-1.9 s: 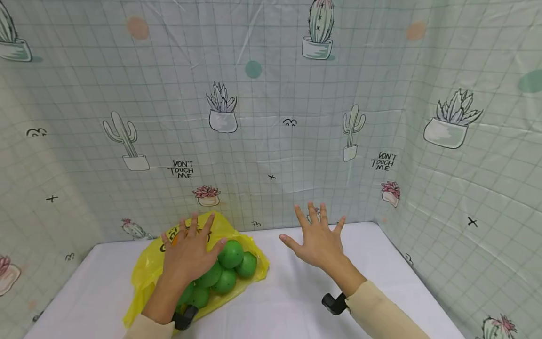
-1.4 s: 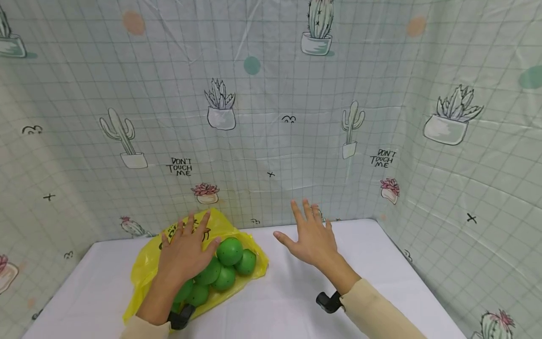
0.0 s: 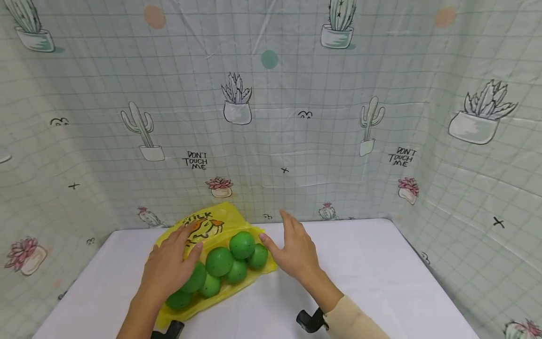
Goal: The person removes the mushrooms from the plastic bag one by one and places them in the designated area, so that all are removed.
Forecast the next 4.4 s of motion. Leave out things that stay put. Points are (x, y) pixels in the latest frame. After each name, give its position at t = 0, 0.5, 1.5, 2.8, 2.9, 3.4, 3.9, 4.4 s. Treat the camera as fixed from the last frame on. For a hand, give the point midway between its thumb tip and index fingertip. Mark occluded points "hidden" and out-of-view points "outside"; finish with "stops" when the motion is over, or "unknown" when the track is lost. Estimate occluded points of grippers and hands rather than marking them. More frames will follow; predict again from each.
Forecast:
left hand: (202, 231) (193, 240) (178, 256) (183, 258) (182, 257) (179, 253) (179, 249) (178, 249)
right hand: (273, 221) (261, 228) (250, 239) stops

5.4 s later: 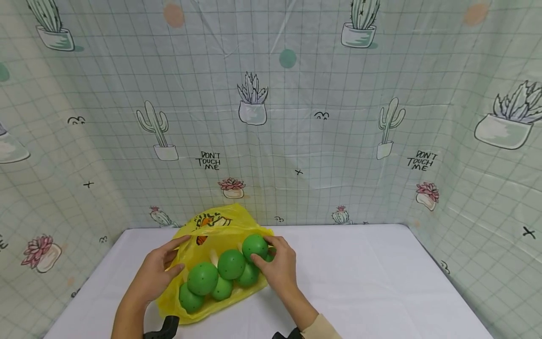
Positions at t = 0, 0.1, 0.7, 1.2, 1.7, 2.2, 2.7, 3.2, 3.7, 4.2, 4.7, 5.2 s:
green-capped toy mushroom: (255, 248) (255, 248) (258, 244) (260, 241) (265, 238) (271, 232) (282, 224) (296, 222) (300, 228) (301, 234) (302, 237) (305, 247)
right hand: (260, 245) (260, 245) (264, 240) (265, 238) (270, 234) (277, 229) (288, 223) (302, 219) (306, 225) (307, 229) (308, 233) (311, 243)

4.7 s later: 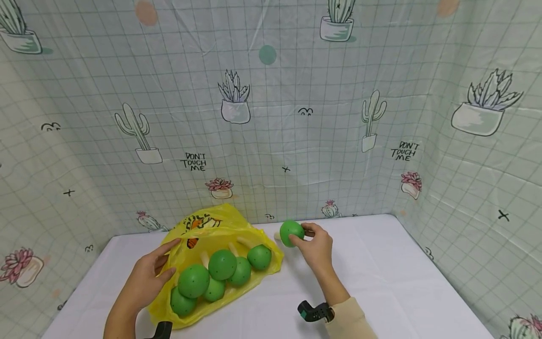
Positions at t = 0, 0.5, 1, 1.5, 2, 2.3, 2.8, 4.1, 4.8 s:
green-capped toy mushroom: (291, 234) (295, 243) (298, 250) (297, 254) stops
right hand: (298, 229) (301, 239) (303, 249) (303, 253) (302, 253) (302, 252) (302, 241) (282, 228) (257, 239)

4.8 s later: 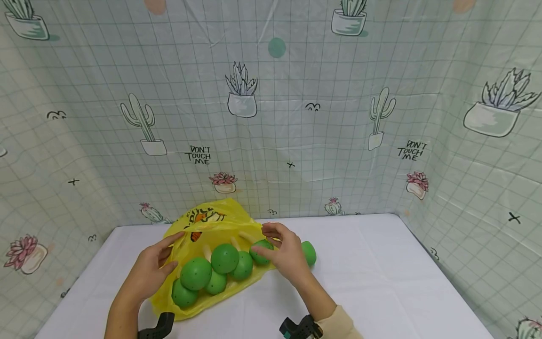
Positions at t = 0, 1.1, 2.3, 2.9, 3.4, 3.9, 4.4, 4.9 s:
green-capped toy mushroom: (224, 258) (224, 258) (225, 253) (227, 245) (238, 233) (264, 219) (289, 217) (305, 220)
right hand: (260, 235) (236, 246) (229, 249) (234, 239) (246, 228) (272, 217) (297, 215) (311, 217)

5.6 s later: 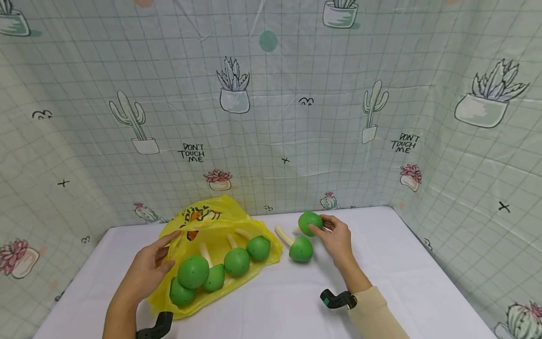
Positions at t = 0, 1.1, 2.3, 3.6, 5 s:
green-capped toy mushroom: (309, 223) (316, 233) stops
right hand: (316, 220) (323, 231) (324, 226) (255, 226) (200, 264)

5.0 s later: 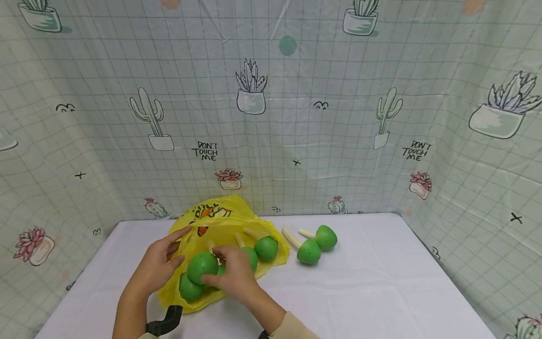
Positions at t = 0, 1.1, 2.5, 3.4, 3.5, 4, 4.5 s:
green-capped toy mushroom: (202, 267) (206, 265) (218, 245) (242, 231) (247, 228) (277, 218) (303, 212)
right hand: (210, 262) (211, 260) (226, 242) (252, 227) (256, 226) (286, 216) (311, 212)

